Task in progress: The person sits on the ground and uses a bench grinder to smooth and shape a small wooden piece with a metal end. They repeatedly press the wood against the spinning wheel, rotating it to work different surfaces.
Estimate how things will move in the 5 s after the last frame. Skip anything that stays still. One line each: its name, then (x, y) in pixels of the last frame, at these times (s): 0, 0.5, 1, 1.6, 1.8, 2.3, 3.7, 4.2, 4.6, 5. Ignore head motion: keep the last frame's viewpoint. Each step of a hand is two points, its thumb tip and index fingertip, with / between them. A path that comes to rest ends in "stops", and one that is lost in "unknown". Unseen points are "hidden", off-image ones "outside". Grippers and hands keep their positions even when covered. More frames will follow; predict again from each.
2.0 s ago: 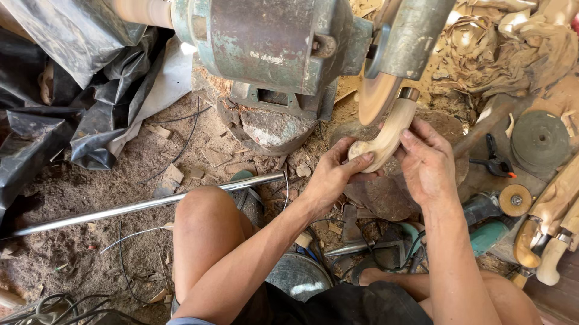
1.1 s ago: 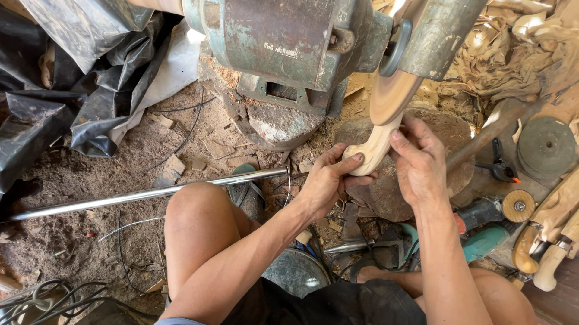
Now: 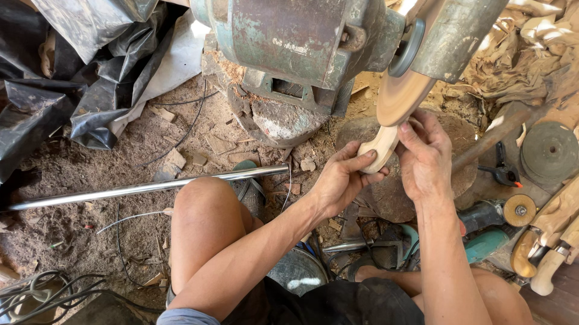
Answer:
curved wooden handle with metal ferrule: (385, 142) (392, 147) (393, 136) (385, 150) (391, 158) (394, 136) (397, 135) (386, 139) (382, 148) (384, 159)
left hand: (371, 152)/(377, 144) (385, 180)/(365, 151) (392, 152)/(387, 134) (375, 186)/(371, 163) (382, 199)/(356, 157) (395, 159)/(370, 129) (380, 150)/(375, 139) (370, 150)/(372, 140) (360, 167)/(363, 158) (363, 190)/(350, 166)
right hand: (405, 125)/(404, 108) (411, 142)/(406, 120) (416, 118)/(414, 94) (394, 156)/(398, 129) (411, 157)/(403, 134) (415, 123)/(415, 94) (414, 132)/(412, 104) (401, 131)/(403, 105) (391, 149)/(396, 127) (398, 168)/(394, 140)

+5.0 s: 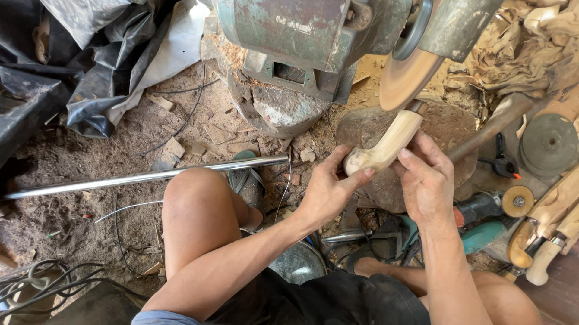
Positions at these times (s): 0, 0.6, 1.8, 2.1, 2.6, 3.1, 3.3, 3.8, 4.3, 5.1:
curved wooden handle with metal ferrule: (391, 143) (397, 117) (408, 117) (402, 113) (389, 122) (386, 132) (391, 142) (405, 118) (392, 115) (397, 139)
left hand: (369, 174)/(355, 152) (387, 134)/(366, 116) (391, 152)/(382, 134) (384, 129)/(382, 121) (375, 131)/(377, 126) (366, 154)/(370, 149) (389, 183)/(372, 152) (394, 152)/(380, 127) (386, 133)/(382, 132) (394, 181)/(381, 163)
right hand: (405, 152)/(401, 124) (418, 113)/(417, 85) (420, 122)/(421, 96) (417, 108)/(419, 82) (406, 113)/(408, 93) (392, 140)/(395, 117) (403, 145)/(394, 127) (415, 119)/(408, 97) (409, 103)/(407, 82) (410, 142)/(402, 121)

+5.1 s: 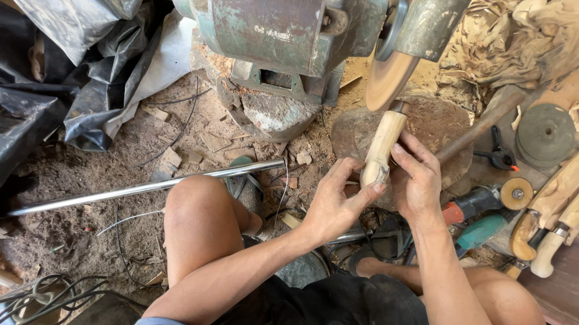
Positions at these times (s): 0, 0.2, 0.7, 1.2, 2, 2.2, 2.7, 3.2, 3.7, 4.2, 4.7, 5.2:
curved wooden handle with metal ferrule: (384, 144) (385, 145) (402, 141) (415, 149) (433, 200) (423, 188) (421, 189) (425, 203) (437, 203) (436, 202) (431, 222) (477, 189)
left hand: (381, 188)/(368, 169) (385, 186)/(372, 164) (402, 188)/(393, 161) (427, 211)/(406, 156) (440, 224)/(450, 201) (416, 169)/(425, 174) (417, 169)/(416, 173) (417, 182)/(421, 176) (424, 190)/(421, 181) (422, 190)/(417, 180) (414, 202)/(407, 196) (386, 203)/(386, 206)
right hand: (397, 147)/(389, 125) (400, 146)/(394, 124) (418, 141)/(402, 128) (433, 149)/(426, 133) (439, 230)/(437, 206) (384, 249)/(396, 222) (385, 238)/(387, 219) (428, 234)/(416, 199) (450, 240)/(433, 210) (448, 239)/(428, 208) (395, 255)/(464, 232) (483, 171)/(494, 175)

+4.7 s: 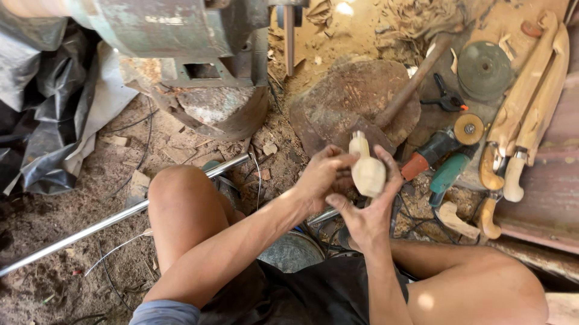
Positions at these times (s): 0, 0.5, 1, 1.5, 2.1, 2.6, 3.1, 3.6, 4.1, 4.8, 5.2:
curved wooden handle with metal ferrule: (365, 166) (413, 134) (486, 111) (410, 120) (359, 183) (362, 177) (359, 173) (349, 185) (332, 189) (347, 135) (348, 110)
left hand: (352, 156)/(349, 154) (330, 165)/(333, 168) (325, 158)/(328, 164) (333, 156)/(337, 156) (339, 170)/(352, 162) (340, 166)/(350, 163) (342, 159)/(348, 144) (338, 186)/(348, 162) (325, 205)/(332, 164) (295, 164)/(303, 153) (315, 154)/(314, 133)
right hand: (329, 198)/(384, 162) (412, 117)/(423, 118) (447, 102)/(465, 101) (410, 108)/(419, 108) (332, 193)/(391, 196) (333, 188)/(396, 186) (352, 199)/(394, 187) (358, 222)/(375, 204) (326, 238)/(351, 198) (385, 132)/(372, 104) (376, 105)/(365, 84)

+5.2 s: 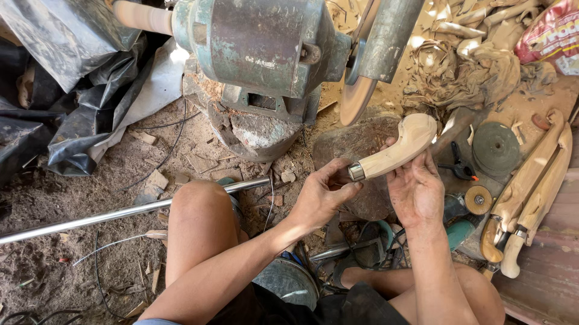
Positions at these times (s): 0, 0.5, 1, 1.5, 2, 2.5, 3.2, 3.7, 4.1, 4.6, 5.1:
curved wooden handle with metal ferrule: (394, 154) (377, 133) (377, 119) (376, 117) (355, 133) (338, 151) (362, 157) (364, 153) (365, 152) (368, 147) (370, 147)
left hand: (359, 188)/(358, 167) (346, 155)/(351, 155) (346, 142)/(350, 145) (342, 140)/(346, 143) (325, 156)/(331, 157) (307, 177)/(314, 172) (332, 182)/(328, 161) (363, 198)/(362, 179) (358, 200)/(363, 183) (356, 188)/(356, 174) (349, 180)/(360, 175)
right hand: (421, 155)/(412, 134) (388, 140)/(400, 111) (382, 124)/(402, 100) (376, 123)/(403, 97) (356, 141)/(389, 111) (338, 166)/(371, 130) (372, 164)/(383, 130) (377, 151)/(369, 130) (379, 147)/(370, 129) (381, 149)/(376, 125) (385, 145)/(380, 127)

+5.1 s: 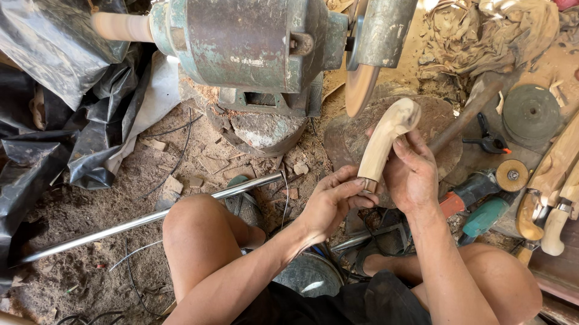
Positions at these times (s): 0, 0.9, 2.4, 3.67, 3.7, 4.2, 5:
curved wooden handle with metal ferrule: (383, 143) (369, 185) (356, 133) (366, 117) (365, 117) (356, 133) (365, 131)
left hand: (360, 181)/(373, 174) (349, 154)/(346, 142) (348, 163)/(343, 153) (351, 147)/(352, 138) (350, 144)/(352, 136) (341, 160)/(348, 157) (343, 148)/(348, 142)
right hand: (399, 140)/(393, 118) (374, 188)/(367, 164) (366, 134)/(363, 110) (373, 120)/(372, 93) (372, 118)/(371, 91) (364, 136)/(365, 110) (384, 127)/(379, 102)

